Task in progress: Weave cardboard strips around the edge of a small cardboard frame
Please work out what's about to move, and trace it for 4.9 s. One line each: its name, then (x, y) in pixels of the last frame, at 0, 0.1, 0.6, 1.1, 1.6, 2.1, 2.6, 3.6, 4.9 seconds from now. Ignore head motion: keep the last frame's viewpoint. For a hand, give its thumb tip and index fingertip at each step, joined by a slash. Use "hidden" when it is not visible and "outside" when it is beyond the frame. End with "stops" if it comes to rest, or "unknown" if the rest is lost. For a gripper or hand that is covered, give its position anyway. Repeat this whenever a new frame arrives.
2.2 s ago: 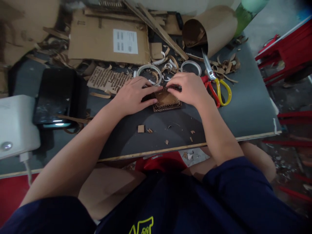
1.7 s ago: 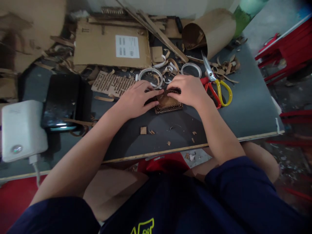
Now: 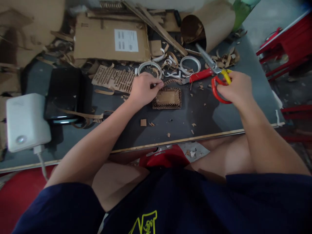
scissors with red and yellow handles: (218, 72) (227, 69) (198, 100) (196, 100) (186, 97) (184, 96) (202, 86) (214, 89) (214, 89)
thin corrugated cardboard strip: (169, 81) (169, 82) (166, 75) (166, 75) (166, 75) (164, 73) (159, 90) (161, 86) (159, 88)
left hand: (161, 83)/(163, 85) (162, 84)/(163, 86) (160, 83)/(161, 85) (159, 82)/(161, 82) (163, 82)/(162, 84) (161, 81)/(161, 79) (161, 83)/(161, 84) (163, 92)/(163, 77) (156, 95)/(158, 94)
right hand: (215, 86)/(223, 85) (210, 80)/(226, 83) (198, 108)/(210, 115) (190, 108)/(208, 113) (178, 104)/(196, 112) (175, 105)/(193, 112) (195, 93)/(210, 97) (163, 86)/(162, 85) (161, 84)/(158, 86)

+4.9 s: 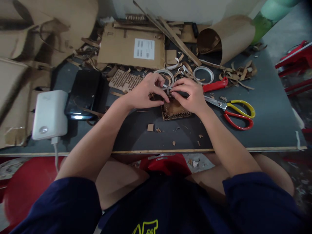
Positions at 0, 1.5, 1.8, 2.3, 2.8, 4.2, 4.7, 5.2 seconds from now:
small woven cardboard frame: (175, 107) (174, 106) (174, 106) (174, 106) (173, 106) (172, 106) (165, 106) (165, 106)
left hand: (165, 102)/(167, 101) (167, 100)/(166, 101) (169, 102)/(165, 102) (166, 104)/(166, 106) (165, 103)/(163, 107) (163, 98)/(168, 95) (162, 114)/(168, 97) (164, 113)/(169, 98)
right hand: (171, 92)/(168, 93) (173, 97)/(171, 100) (174, 97)/(171, 99) (172, 96)/(169, 98) (173, 95)/(168, 100) (174, 97)/(168, 95) (164, 105)/(159, 108) (162, 105)/(162, 108)

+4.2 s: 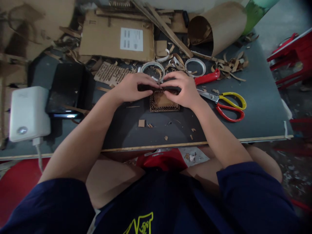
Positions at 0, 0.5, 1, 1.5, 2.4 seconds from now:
small woven cardboard frame: (164, 100) (157, 101) (157, 100) (157, 101) (160, 101)
left hand: (154, 92)/(159, 89) (153, 108)/(160, 92) stops
right hand: (165, 91)/(160, 89) (155, 99)/(151, 103) (153, 100)/(154, 103) (157, 99)/(153, 100) (162, 89)/(152, 83)

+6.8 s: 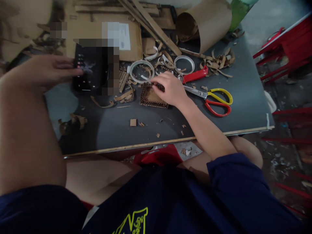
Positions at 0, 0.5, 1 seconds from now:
black smartphone: (91, 67) (93, 64) (96, 60)

